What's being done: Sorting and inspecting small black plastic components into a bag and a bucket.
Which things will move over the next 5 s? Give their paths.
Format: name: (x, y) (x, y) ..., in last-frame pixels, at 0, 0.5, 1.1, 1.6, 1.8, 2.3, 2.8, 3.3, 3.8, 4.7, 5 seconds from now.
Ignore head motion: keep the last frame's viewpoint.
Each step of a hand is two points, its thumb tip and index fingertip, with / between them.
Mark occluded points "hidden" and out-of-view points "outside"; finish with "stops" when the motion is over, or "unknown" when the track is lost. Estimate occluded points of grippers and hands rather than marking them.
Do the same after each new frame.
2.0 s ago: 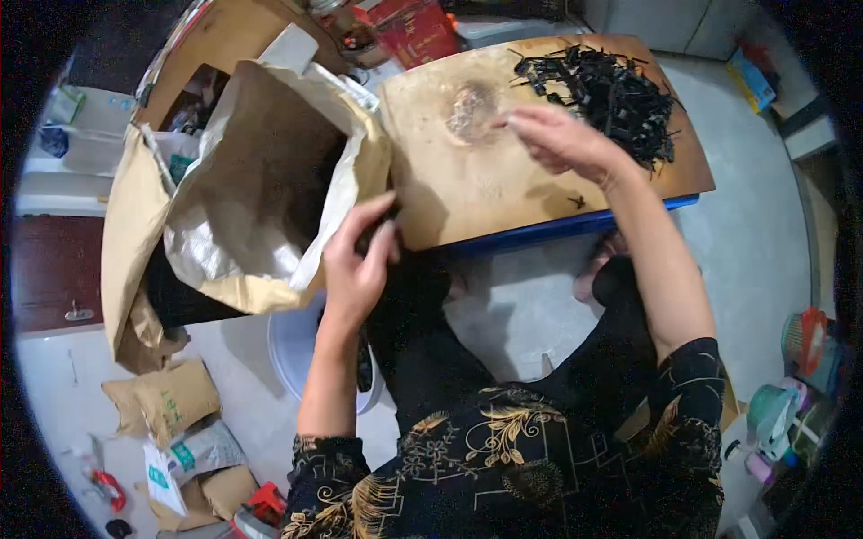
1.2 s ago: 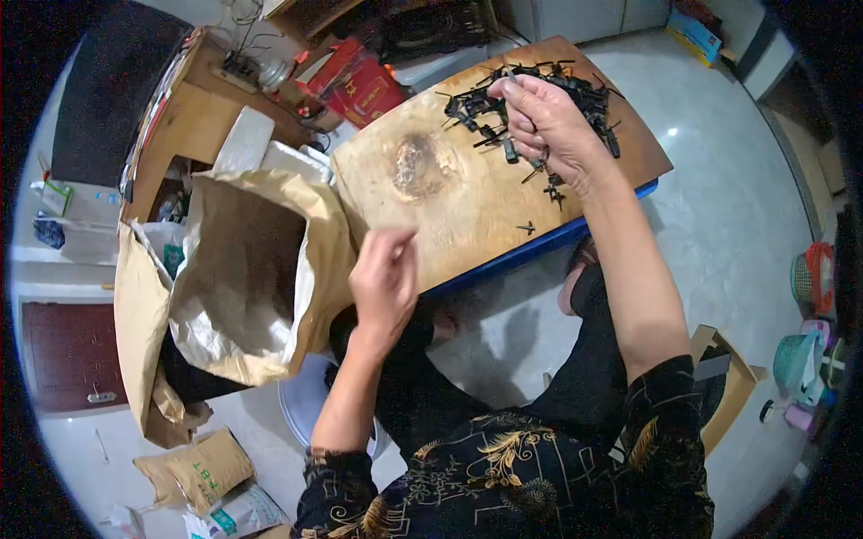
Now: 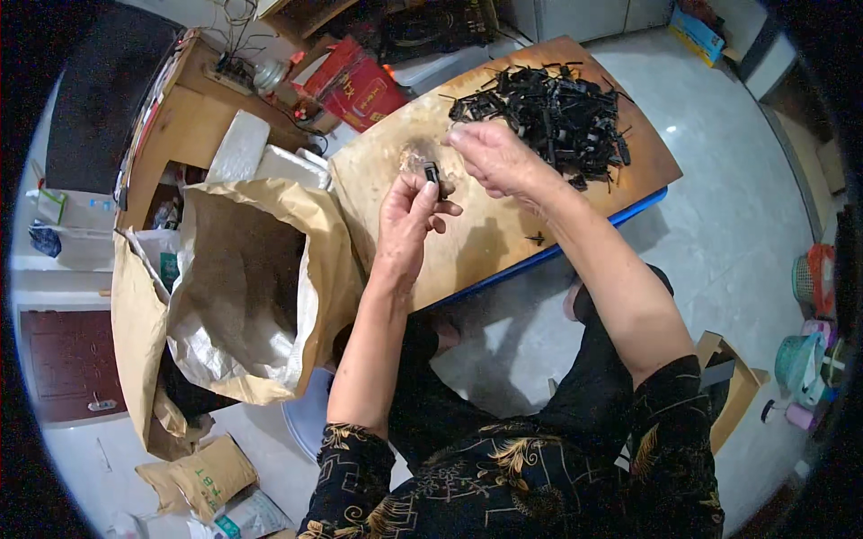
small metal blade: (450, 129) (419, 164) (403, 194) (407, 194) (415, 190) (463, 165) (462, 174) (421, 201) (405, 211) (429, 158) (429, 148)
black plastic component: (431, 177) (423, 189) (402, 188) (405, 193) (414, 189) (434, 188) (448, 195) (412, 206) (395, 214) hidden hidden
black plastic component: hidden (470, 127) (470, 127) (470, 127) (470, 127) (470, 127) (470, 127) (470, 127) (470, 127) (472, 130) (416, 130)
left hand: (433, 183)/(433, 191) (428, 200)/(422, 200) (408, 202)/(400, 179) (410, 206)/(403, 182) (420, 202)/(409, 177) (423, 192)/(426, 168) (453, 209)/(453, 178) (427, 214)/(420, 195) (410, 219)/(398, 207) (468, 117)/(457, 117) (424, 135)/(419, 138)
right hand: (450, 135)/(447, 153) (417, 167)/(416, 178) (406, 195)/(399, 197) (405, 192)/(398, 191) (419, 190)/(411, 198) (454, 182)/(454, 188) (449, 192)/(454, 199) (428, 205)/(435, 221) (408, 215)/(414, 223) (432, 166)/(432, 158) (430, 157)/(432, 150)

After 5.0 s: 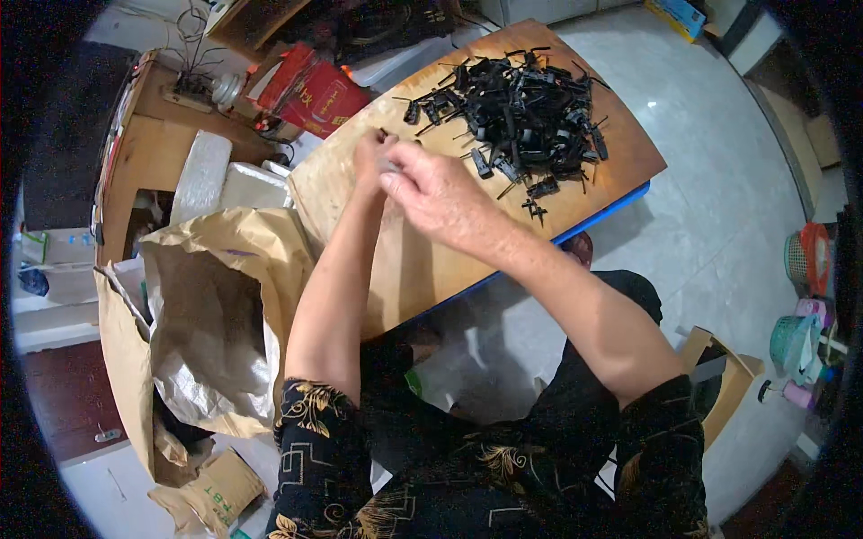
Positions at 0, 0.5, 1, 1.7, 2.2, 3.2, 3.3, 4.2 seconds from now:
small metal blade: (387, 166) (392, 210) (390, 193) (403, 193) (408, 213) (403, 192) (401, 187) (376, 195)
black plastic component: hidden (376, 251) (350, 255) (370, 249) (392, 241) (374, 226) (367, 247) (362, 272)
black plastic component: (383, 136) (384, 218) (384, 230) (380, 223) (395, 220) (370, 209) (348, 211) (362, 240)
left hand: (393, 139)/(389, 142) (375, 212)/(379, 215) (375, 237)/(373, 230) (396, 232)/(385, 199) (418, 229)/(399, 202) (398, 208)/(379, 192) (366, 207)/(354, 186) (363, 231)/(375, 202)
right hand: (387, 177)/(390, 167) (394, 220)/(394, 204) (393, 203)/(402, 218) (399, 203)/(402, 210) (415, 220)/(419, 223) (403, 204)/(405, 200) (398, 198)/(402, 195) (368, 219)/(367, 217)

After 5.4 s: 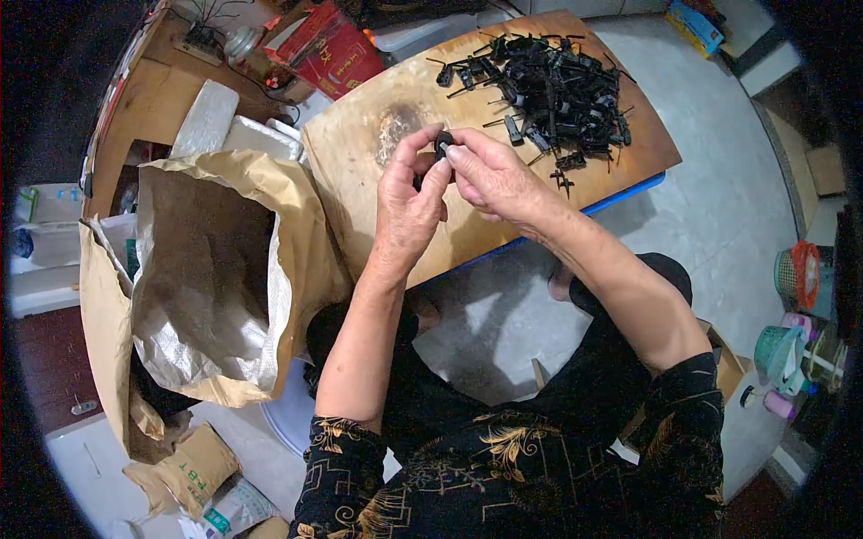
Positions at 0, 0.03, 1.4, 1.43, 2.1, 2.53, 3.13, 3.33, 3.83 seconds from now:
small metal blade: (446, 148) (445, 148) (513, 77) (518, 73) (505, 63) (466, 111) (448, 167) (435, 157) (452, 149)
black plastic component: (445, 75) (445, 75) (445, 75) (445, 75) (415, 91) (447, 170) (441, 179) (434, 171) (439, 161)
left hand: (448, 161)/(440, 133) (447, 162)/(439, 133) (368, 306)/(362, 289) (381, 271)/(376, 252) (418, 100)/(406, 95) (436, 187)/(438, 160) (445, 196)/(448, 168) (441, 195)/(435, 159) (441, 179)/(439, 149)
right hand: (453, 150)/(436, 145) (452, 150)/(435, 145) (497, 90)/(485, 102) (507, 82)/(495, 95) (493, 69)/(482, 82) (452, 125)/(452, 140) (444, 178)/(447, 167) (427, 177)/(435, 166) (456, 151)/(446, 162)

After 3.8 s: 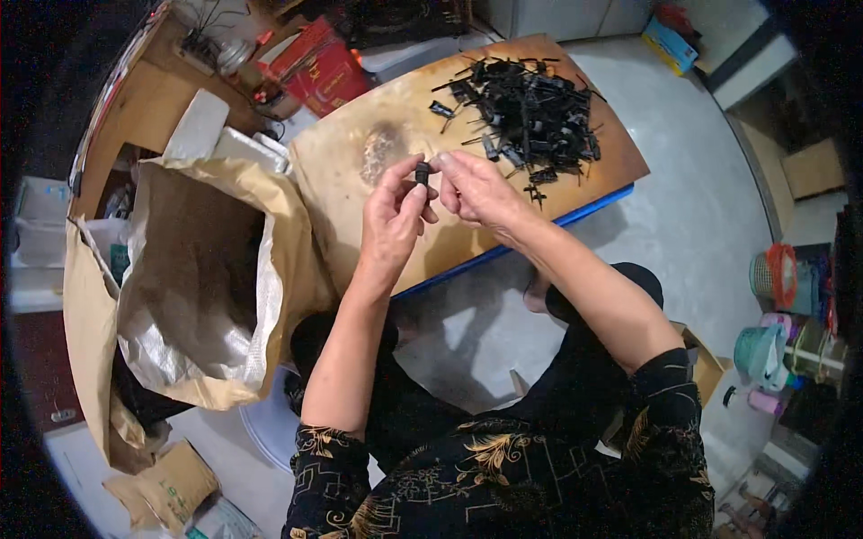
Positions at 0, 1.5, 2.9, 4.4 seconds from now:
small metal blade: (434, 162) (424, 171) (394, 201) (461, 120)
black plastic component: (422, 172) (392, 172) (377, 205) hidden
black plastic component: (441, 109) (441, 109) (441, 109) (431, 134)
left hand: (423, 189)/(422, 162) (403, 181)/(391, 153) (401, 209)/(395, 193) (430, 131)/(428, 144)
right hand: (438, 163)/(428, 173) (427, 172)/(421, 175) (402, 203)/(405, 217) (455, 121)/(450, 127)

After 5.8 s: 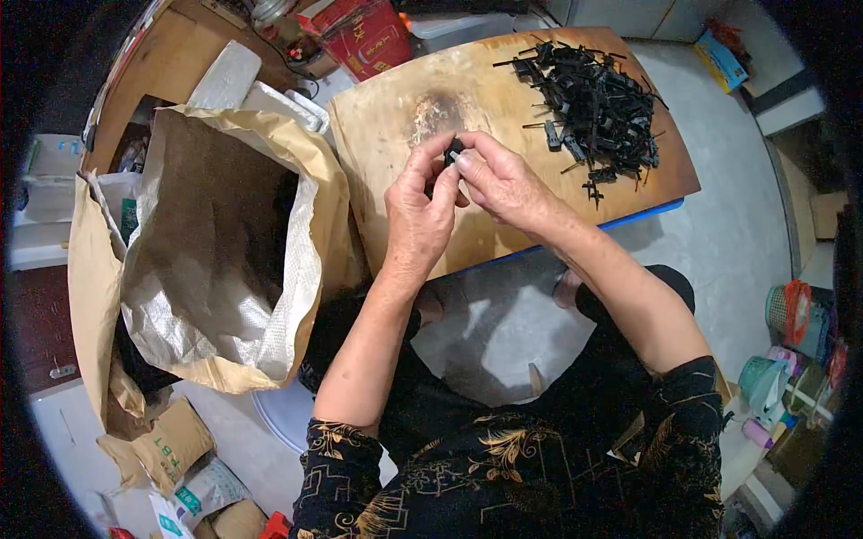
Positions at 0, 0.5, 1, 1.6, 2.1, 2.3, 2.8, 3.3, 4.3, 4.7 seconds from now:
small metal blade: (456, 156) (467, 153) (527, 133) (494, 149) (462, 171) (444, 174) (500, 175) (640, 96) (625, 121) (564, 114)
black plastic component: hidden hidden (459, 207) hidden hidden hidden (299, 381) hidden hidden hidden
black plastic component: (453, 150) (464, 149) (498, 154) (491, 167) (450, 173) (428, 178) (290, 397) hidden hidden hidden
pile of black plastic components: (593, 108) (593, 108) (593, 108) (593, 108) (593, 108) (593, 108) (593, 108) (593, 108) (582, 122) (533, 142)
left hand: (455, 167)/(453, 140) (460, 166)/(452, 133) (475, 154)/(474, 126) (495, 182)/(487, 145) (469, 184)/(457, 164) (447, 184)/(433, 165) (305, 381)/(292, 372) (352, 384)/(350, 383) (572, 108)/(558, 78) (487, 142)/(478, 115)
right hand: (461, 157)/(445, 145) (472, 158)/(463, 153) (511, 150)/(505, 150) (494, 159)/(494, 178) (466, 175)/(466, 189) (446, 177)/(443, 177) (502, 178)/(496, 189) (626, 100)/(613, 96) (617, 116)/(618, 114) (559, 131)/(562, 117)

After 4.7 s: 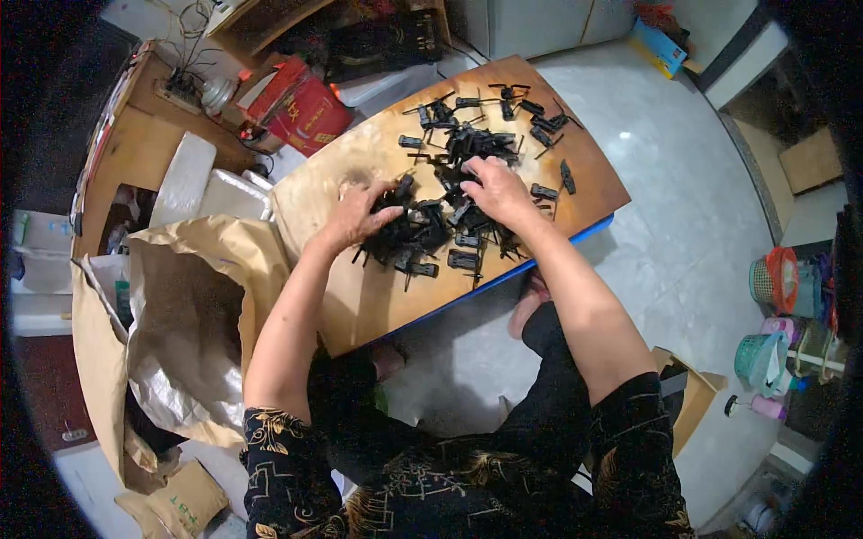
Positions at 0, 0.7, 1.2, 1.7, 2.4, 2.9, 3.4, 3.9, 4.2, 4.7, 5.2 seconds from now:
small metal blade: (471, 167) (556, 169) (573, 183) (517, 178) (501, 157) (489, 155) (423, 191) (396, 271) (430, 266) (472, 228) hidden
pile of black plastic components: (445, 202) (457, 201) (470, 219) (449, 221) (431, 214) (418, 206) stops
black plastic component: hidden hidden hidden hidden hidden hidden (392, 266) (385, 276) (429, 274) (448, 255) (444, 282)
left hand: (400, 214)/(393, 188) (464, 133)/(456, 119) (517, 106)/(505, 84) (486, 148)/(488, 130) (462, 279)/(456, 263) (418, 266)/(419, 256) (384, 258)/(375, 251) (407, 293)/(377, 264) (445, 291)/(425, 271) (448, 269)/(438, 243) (430, 277)/(432, 268)
right hand: (467, 186)/(470, 171) (550, 170)/(556, 163) (574, 186)/(585, 179) (519, 182)/(522, 171) (499, 167)/(502, 161) (483, 165)/(490, 157) (422, 202)/(429, 194) (394, 274)/(388, 261) (430, 281)/(433, 277) (461, 242)/(462, 227) (441, 277)/(441, 267)

